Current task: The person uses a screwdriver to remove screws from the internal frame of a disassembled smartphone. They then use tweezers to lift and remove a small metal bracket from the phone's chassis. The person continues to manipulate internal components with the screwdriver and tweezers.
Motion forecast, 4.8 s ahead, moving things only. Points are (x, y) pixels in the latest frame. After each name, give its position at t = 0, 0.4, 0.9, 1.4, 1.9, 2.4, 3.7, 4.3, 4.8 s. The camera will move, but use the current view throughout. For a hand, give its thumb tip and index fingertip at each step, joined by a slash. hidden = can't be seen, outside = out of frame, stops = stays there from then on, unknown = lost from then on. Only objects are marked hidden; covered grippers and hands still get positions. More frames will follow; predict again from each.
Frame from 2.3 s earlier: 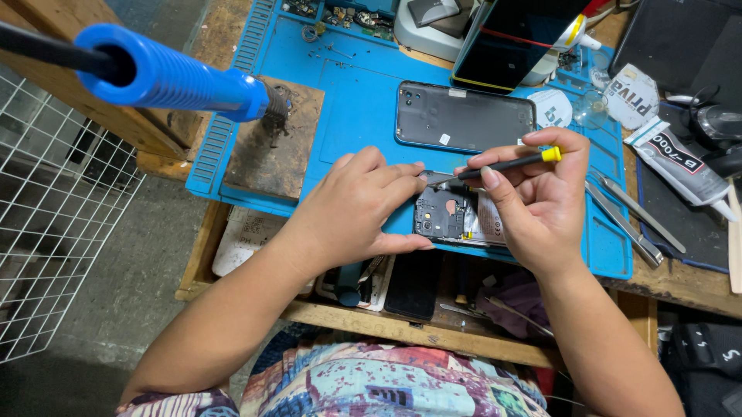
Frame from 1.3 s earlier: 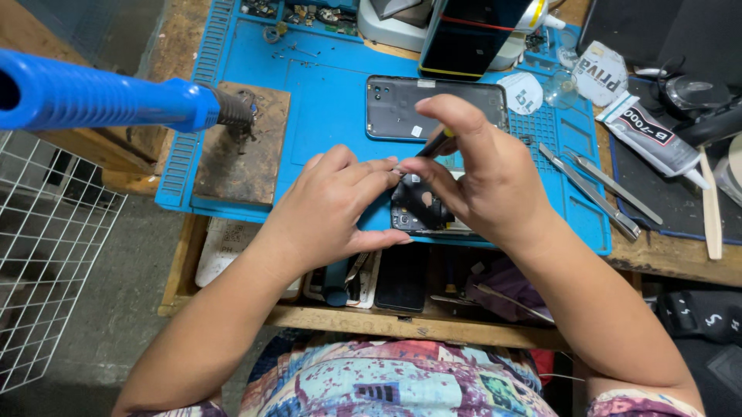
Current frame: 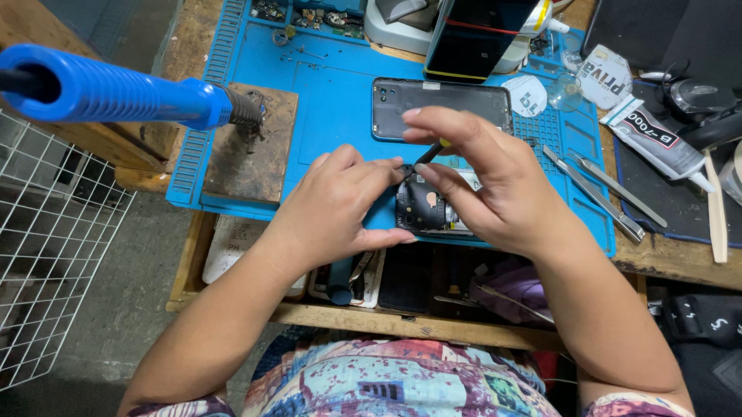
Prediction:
black screwdriver with yellow cap: (428, 155) (432, 152) (434, 152) (428, 153) (436, 150) (504, 93) (470, 139) stops
left hand: (406, 241)/(397, 174) (407, 241)/(400, 172) (408, 240)/(399, 174) (406, 240)/(399, 171) (407, 242)/(400, 175) (404, 243)/(397, 177) (406, 241)/(396, 158) (405, 242)/(395, 163) (406, 242)/(399, 171)
right hand: (428, 174)/(416, 124) (408, 172)/(428, 109) (407, 172)/(429, 106) (402, 168)/(417, 113) (426, 166)/(431, 111) (482, 104)/(525, 68) (458, 146)/(500, 113) (456, 146)/(493, 114) (456, 147)/(494, 114)

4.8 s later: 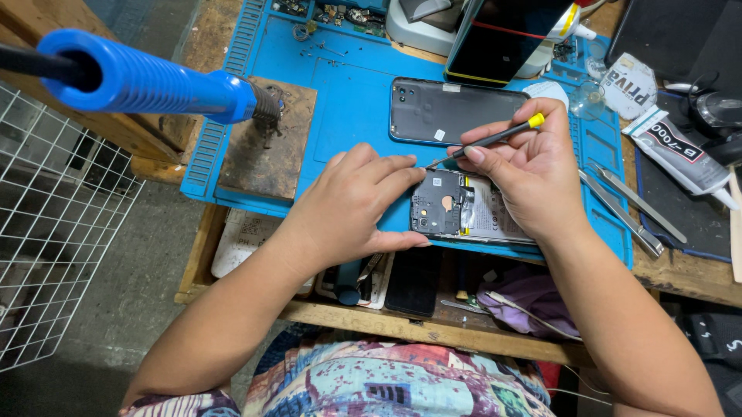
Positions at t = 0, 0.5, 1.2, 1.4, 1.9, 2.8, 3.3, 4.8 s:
black screwdriver with yellow cap: (486, 142) (490, 142) (491, 142) (491, 142) (493, 143) (475, 139) (453, 137) (457, 133)
left hand: (422, 244)/(418, 172) (421, 243)/(420, 173) (422, 245)/(418, 171) (424, 243)/(417, 169) (423, 245)/(419, 170) (423, 245)/(416, 168) (420, 244)/(411, 153) (419, 246)/(413, 154)
right hand: (476, 150)/(517, 118) (481, 149)/(522, 117) (480, 150)/(522, 118) (480, 149)/(523, 116) (479, 153)/(524, 118) (460, 156)/(486, 110) (454, 147)/(442, 94) (432, 142)/(450, 93)

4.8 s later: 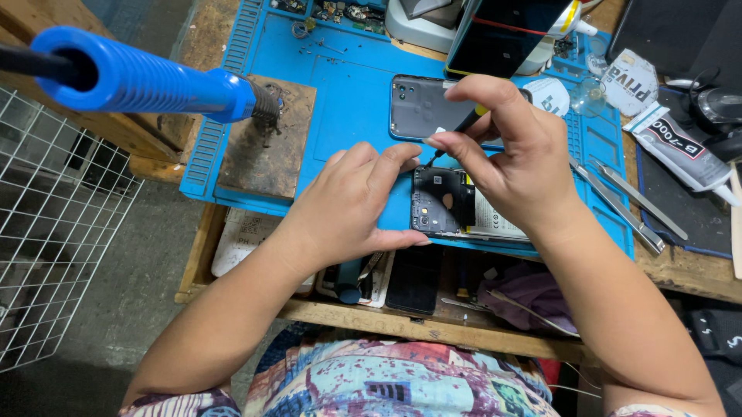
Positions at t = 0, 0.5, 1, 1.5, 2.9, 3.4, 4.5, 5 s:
black screwdriver with yellow cap: (459, 130) (457, 130) (452, 136) (527, 126) (603, 154) (613, 142) (494, 133) (533, 151)
dark phone back cover: (454, 112) (454, 112) (454, 112) (454, 112) (471, 121) (463, 123) stops
left hand: (420, 243)/(415, 152) (421, 243)/(413, 150) (421, 243)/(414, 148) (434, 234)/(407, 117) (419, 203)/(410, 162) (419, 202)/(405, 153) (420, 203)/(397, 123) (431, 224)/(431, 148)
right hand: (434, 139)/(453, 90) (434, 139)/(448, 91) (447, 149)/(439, 101) (521, 130)/(555, 108) (589, 155)/(637, 147) (599, 149)/(651, 135) (486, 141)/(525, 111) (532, 151)/(568, 127)

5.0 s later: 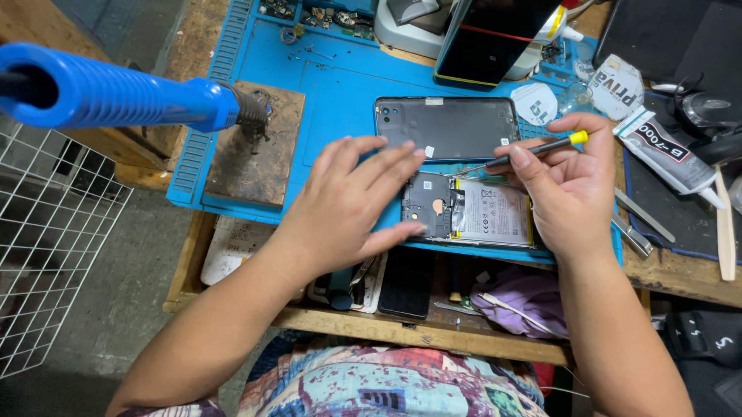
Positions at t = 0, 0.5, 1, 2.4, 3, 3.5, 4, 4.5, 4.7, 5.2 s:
black screwdriver with yellow cap: (522, 154) (519, 155) (515, 155) (518, 157) (515, 152) (480, 161) (484, 149) (481, 148) (488, 139) (488, 139)
left hand: (420, 228)/(418, 152) (419, 245)/(421, 165) (419, 244)/(421, 163) unknown
right hand: (520, 154)/(555, 130) (516, 151)/(552, 129) (513, 153)/(547, 132) (514, 158)/(551, 135) (503, 157)/(543, 132) (486, 176)/(474, 138) (468, 161)/(483, 106) (492, 156)/(476, 112) (469, 147)/(489, 102) (470, 153)/(487, 107)

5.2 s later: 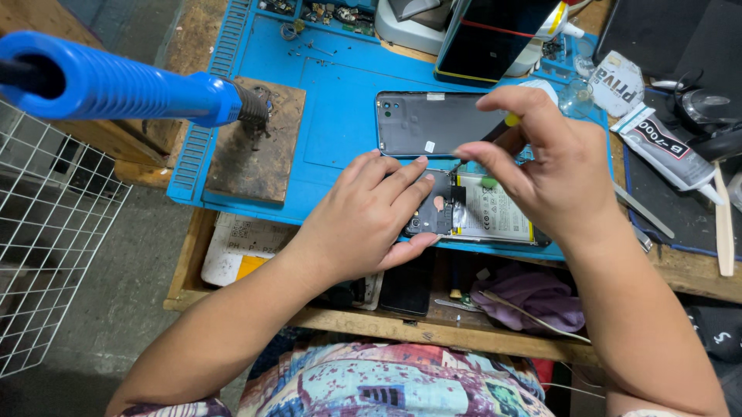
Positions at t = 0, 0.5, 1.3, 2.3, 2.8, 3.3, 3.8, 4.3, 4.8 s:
black screwdriver with yellow cap: (488, 138) (486, 148) (489, 147) (502, 229) (561, 193) (538, 128) (502, 128) (441, 130) (441, 141)
left hand: (430, 241)/(427, 178) (430, 241)/(427, 179) (435, 249)/(428, 171) (431, 252)/(431, 167) (430, 260)/(433, 176) (437, 265)/(428, 176) (436, 265)/(424, 185) (430, 259)/(424, 186) (431, 255)/(423, 183)
right hand: (470, 151)/(487, 105) (494, 124)/(499, 114) (475, 164)/(477, 99) (482, 251)/(486, 199) (567, 193)/(549, 164) (515, 134)/(542, 134) (485, 139)/(477, 124) (433, 150)/(432, 134) (438, 151)/(435, 134)

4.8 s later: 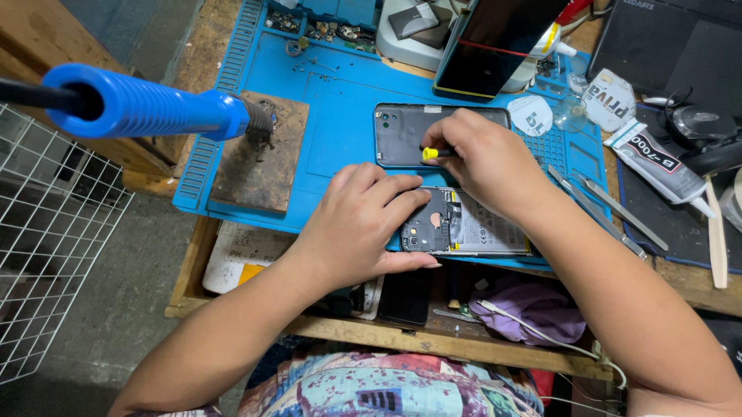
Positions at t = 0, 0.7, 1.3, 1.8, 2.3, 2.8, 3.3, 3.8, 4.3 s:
black screwdriver with yellow cap: (439, 153) (463, 149) (460, 157) (541, 172) (510, 178) (595, 207) (618, 269) (542, 306) (555, 309)
opened smartphone with exposed battery: (473, 222) (473, 222) (473, 222) (473, 222) (473, 222) (463, 217) (412, 160) (422, 148) (420, 145)
dark phone back cover: (429, 131) (429, 131) (429, 131) (429, 131) (444, 138) (517, 134) (559, 183) (484, 228) (502, 230)
small white square piece: hidden (448, 159) hidden hidden hidden (509, 177) stops
left hand: (431, 264)/(423, 194) (431, 265)/(424, 194) (431, 266)/(424, 196) (430, 265)/(423, 196) (430, 268)/(425, 192) (422, 255)/(422, 183) (388, 207)/(370, 137) (392, 201)/(375, 134) (442, 278)/(441, 171)
right hand: (437, 163)/(434, 146) (458, 164)/(447, 151) (465, 166)/(454, 144) (538, 179)/(518, 169) (506, 181)/(491, 161) (593, 197)/(571, 170) (618, 253)/(600, 220) (545, 290)/(525, 261) (560, 293)/(535, 263)

